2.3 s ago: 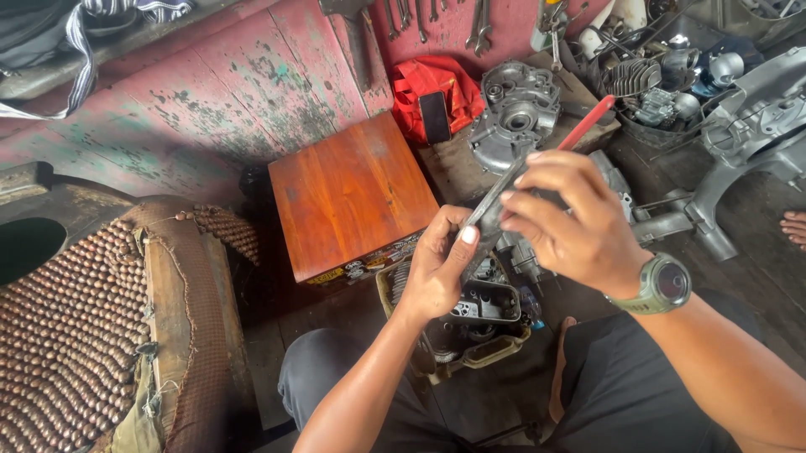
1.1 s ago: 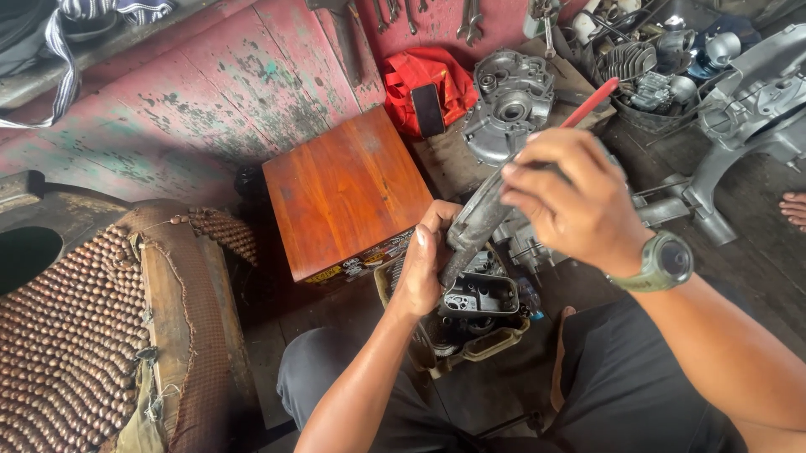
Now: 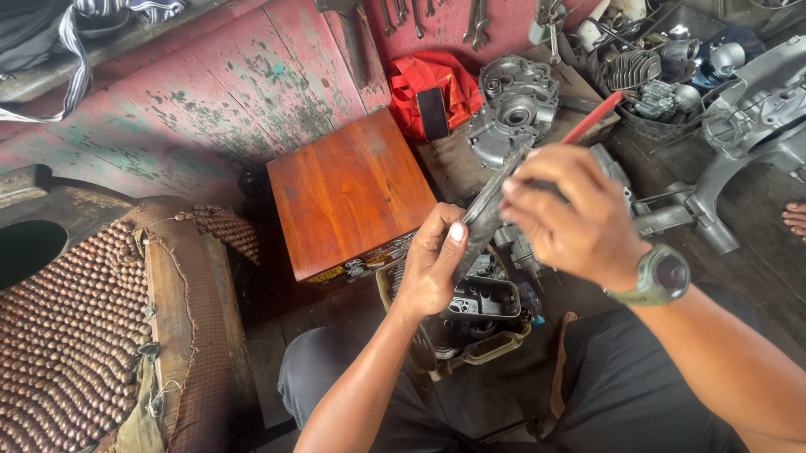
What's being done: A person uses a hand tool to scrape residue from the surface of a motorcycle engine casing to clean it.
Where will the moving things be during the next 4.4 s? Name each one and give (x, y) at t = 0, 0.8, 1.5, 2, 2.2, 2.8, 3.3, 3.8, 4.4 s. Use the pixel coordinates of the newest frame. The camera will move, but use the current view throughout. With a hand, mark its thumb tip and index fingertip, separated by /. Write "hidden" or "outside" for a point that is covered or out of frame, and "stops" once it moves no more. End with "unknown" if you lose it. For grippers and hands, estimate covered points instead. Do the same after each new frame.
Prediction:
red-handled scraper: (576, 133) (571, 135) (580, 124) (564, 146) (587, 127) (586, 128) (555, 153) (592, 124) (587, 128)
left hand: (459, 226)/(465, 241) (465, 226)/(470, 239) (451, 218)/(472, 231) (449, 216)/(471, 233) (447, 217)/(470, 233) (451, 217)/(470, 232) (455, 214)/(476, 230) (451, 213)/(474, 228) (460, 227)/(469, 215)
right hand: (497, 208)/(514, 189) (487, 220)/(499, 197) (504, 196)/(509, 185) (487, 215)/(491, 208) (513, 184)/(518, 173) (506, 193)/(512, 181) (478, 224)/(485, 221) (509, 185)/(514, 172) (509, 189)/(513, 180)

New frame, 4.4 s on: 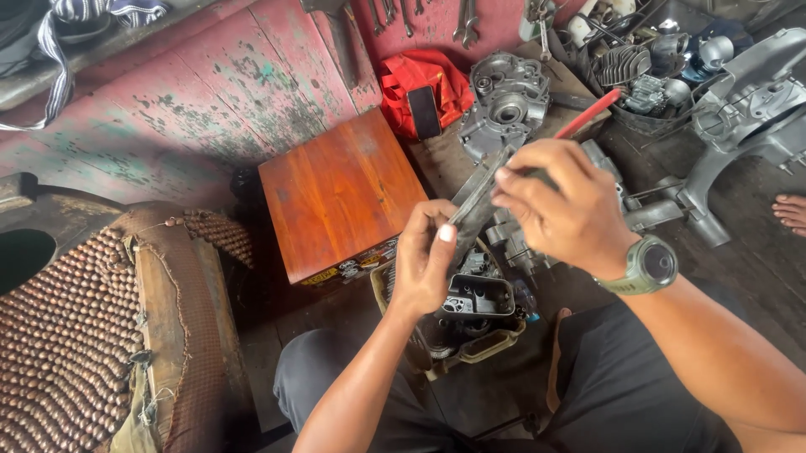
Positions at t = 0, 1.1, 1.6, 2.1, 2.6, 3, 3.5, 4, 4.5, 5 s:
gray metal engine casing cover: (476, 204) (477, 196) (486, 185) (485, 188) (488, 190) (488, 186) (485, 183) (482, 185) (490, 189) (485, 193)
red-handled scraper: (572, 127) (558, 137) (575, 121) (557, 142) (579, 129) (562, 141) (584, 134) (562, 150) (586, 120) (563, 131)
left hand: (449, 228)/(458, 216) (472, 227)/(466, 210) (473, 228)/(469, 213) (472, 228)/(470, 209) (473, 230)/(470, 214) (473, 228)/(470, 217) (470, 227)/(467, 213) (476, 229)/(473, 217) stops
right hand: (496, 190)/(500, 180) (481, 212)/(486, 202) (497, 189)/(501, 175) (477, 220)/(485, 213) (498, 193)/(506, 181) (494, 207)/(489, 210) (528, 176)/(508, 191) (508, 199)/(495, 220) (525, 173)/(517, 187) (503, 200)/(503, 204)

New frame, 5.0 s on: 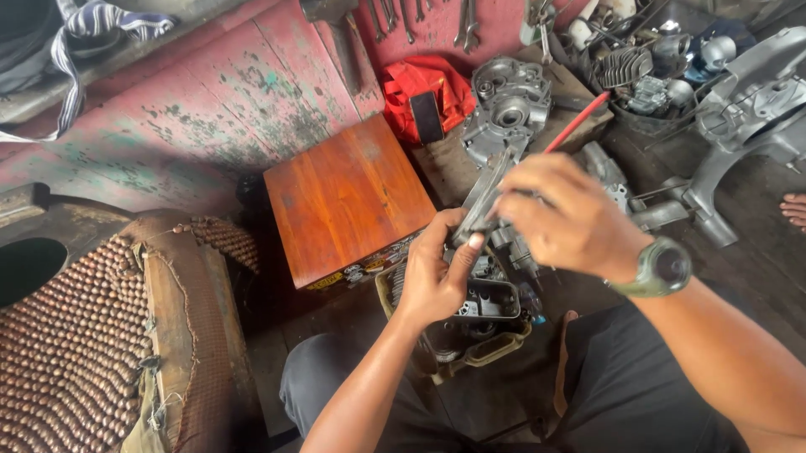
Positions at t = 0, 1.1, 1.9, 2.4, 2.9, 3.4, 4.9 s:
red-handled scraper: (562, 136) (559, 137) (558, 142) (553, 153) (580, 124) (539, 156) (555, 144)
right hand: (503, 204)/(504, 208) (501, 208)/(500, 208) (498, 201)/(492, 211) (488, 218)/(485, 227) (508, 185)/(513, 186) (486, 225)/(483, 220) (498, 204)/(491, 199)

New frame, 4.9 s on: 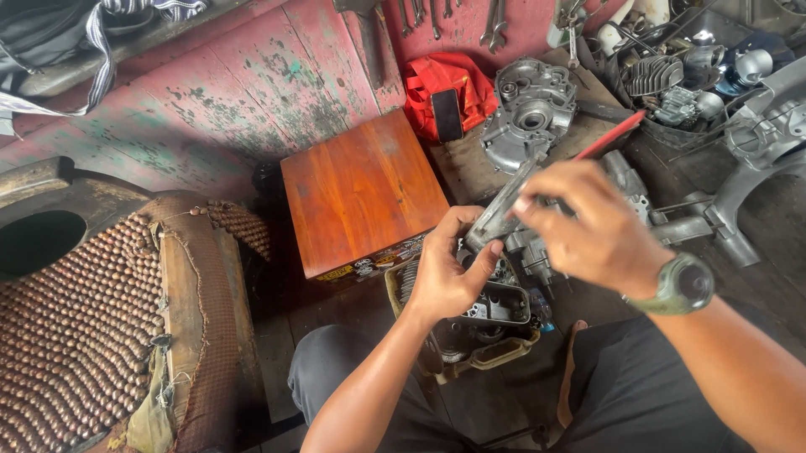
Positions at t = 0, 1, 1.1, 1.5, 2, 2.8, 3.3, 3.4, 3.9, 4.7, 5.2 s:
red-handled scraper: (592, 150) (578, 165) (583, 160) (611, 140) (578, 164) (599, 147) (589, 155) (582, 157) (595, 151) (589, 154) (598, 149)
right hand: (526, 207)/(520, 202) (517, 217)/(507, 229) (521, 210)/(511, 220) (544, 187)/(542, 191) (512, 232)/(509, 220) (533, 203)/(534, 198) (520, 218)/(522, 210) (511, 225)/(516, 212) (543, 197)/(534, 200) (532, 206)/(522, 204) (542, 194)/(526, 196)

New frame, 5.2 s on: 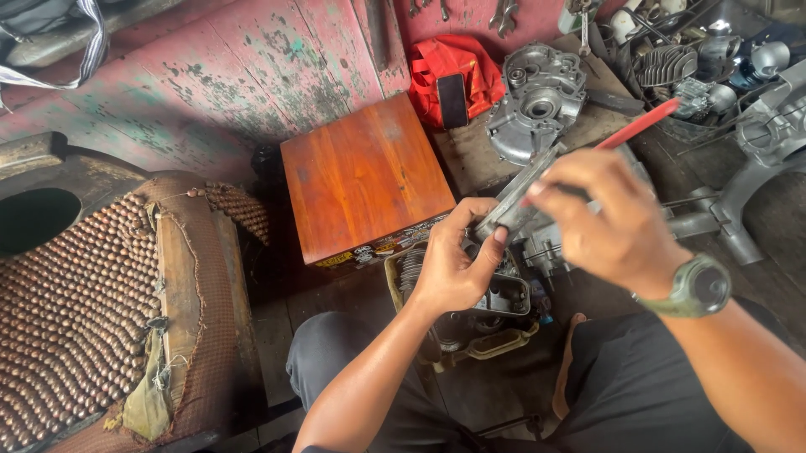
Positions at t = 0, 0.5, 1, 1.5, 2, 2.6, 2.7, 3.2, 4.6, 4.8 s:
red-handled scraper: (616, 138) (627, 131) (590, 157) (626, 133) (602, 147) (594, 150) (621, 126) (601, 146) (634, 142) (644, 136)
right hand: (554, 185)/(538, 187) (567, 168)/(556, 170) (542, 212)/(517, 212) (555, 173)/(553, 170) (547, 195)/(528, 196) (550, 195)/(528, 194) (576, 165)/(548, 172) (546, 191)/(525, 193) (543, 181)/(531, 189) (562, 171)/(534, 185)

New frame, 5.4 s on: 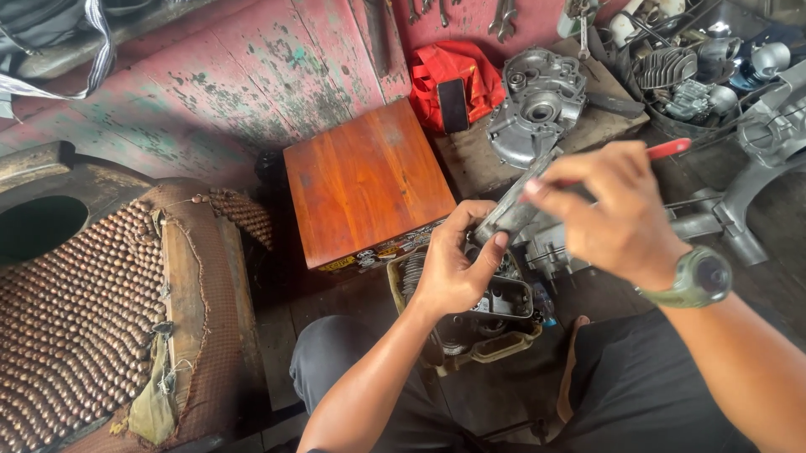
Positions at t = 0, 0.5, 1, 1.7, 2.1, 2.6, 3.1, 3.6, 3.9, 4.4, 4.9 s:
red-handled scraper: (650, 154) (618, 185) (662, 156) (655, 161) (624, 177) (662, 141) (585, 156) (618, 129) (611, 129) (576, 153) (617, 127)
right hand: (541, 186)/(529, 190) (524, 215)/(507, 208) (556, 181)/(552, 179) (561, 182)/(542, 181) (540, 215)/(515, 212) (546, 184)/(544, 190) (535, 210)/(515, 213) (564, 167)/(551, 181) (563, 160)/(551, 179) (533, 216)/(512, 211) (568, 156)/(550, 172)

